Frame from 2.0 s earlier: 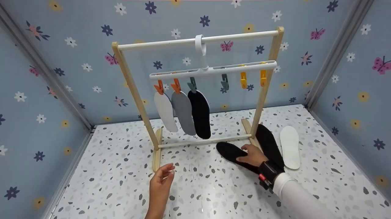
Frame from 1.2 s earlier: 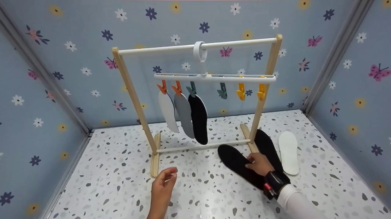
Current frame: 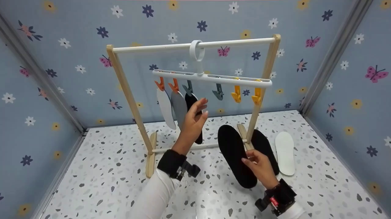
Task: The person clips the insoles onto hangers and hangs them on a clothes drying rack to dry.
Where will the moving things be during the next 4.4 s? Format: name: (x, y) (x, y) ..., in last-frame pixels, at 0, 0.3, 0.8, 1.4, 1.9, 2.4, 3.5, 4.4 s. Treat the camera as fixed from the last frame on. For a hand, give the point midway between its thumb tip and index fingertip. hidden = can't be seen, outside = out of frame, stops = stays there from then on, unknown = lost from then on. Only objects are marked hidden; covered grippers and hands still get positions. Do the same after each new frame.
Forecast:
black insole: (236, 156) (235, 157) (232, 155) (230, 151) (230, 146) (228, 142) (225, 140) (225, 137)
left hand: (202, 102) (207, 91) (212, 83) stops
right hand: (237, 155) (236, 156) (234, 154) (232, 150) (232, 147) (230, 143) (226, 140) (227, 138)

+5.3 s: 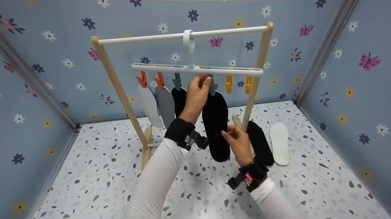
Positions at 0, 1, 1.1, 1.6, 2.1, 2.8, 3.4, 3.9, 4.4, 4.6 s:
black insole: (216, 126) (215, 113) (216, 114) (224, 119) stops
left hand: (206, 75) (205, 74) (205, 75) (208, 75) (203, 77) (217, 81) (220, 79) (224, 77) (227, 76) (228, 77)
right hand: (218, 128) (237, 136) (238, 137) (239, 140) (247, 142) (255, 141) (257, 141) (259, 142) (263, 142) (265, 143)

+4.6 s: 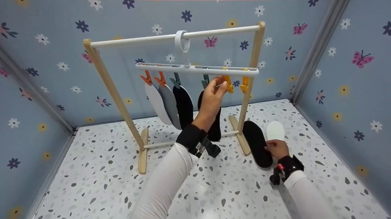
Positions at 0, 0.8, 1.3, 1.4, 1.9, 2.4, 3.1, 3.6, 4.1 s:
black insole: (258, 144) (255, 136) (238, 139) (236, 138) (232, 135) (232, 132) (231, 128) (230, 128) (228, 117)
right hand: (261, 142) (256, 142) (241, 145) (239, 144) (235, 142) (235, 139) (234, 135) (233, 135) (236, 138)

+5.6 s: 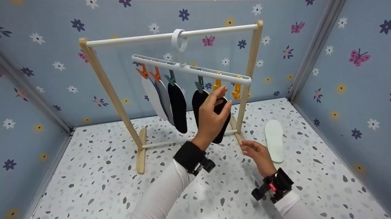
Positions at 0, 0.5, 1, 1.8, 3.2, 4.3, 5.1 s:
white insole: (274, 141) (274, 141) (274, 140) (273, 138) (261, 130) (241, 135) (241, 135)
left hand: (224, 92) (232, 85) (230, 82) (233, 82) (235, 85) stops
right hand: (239, 142) (241, 142) (266, 127) (272, 140) (258, 135) (242, 140) (242, 141)

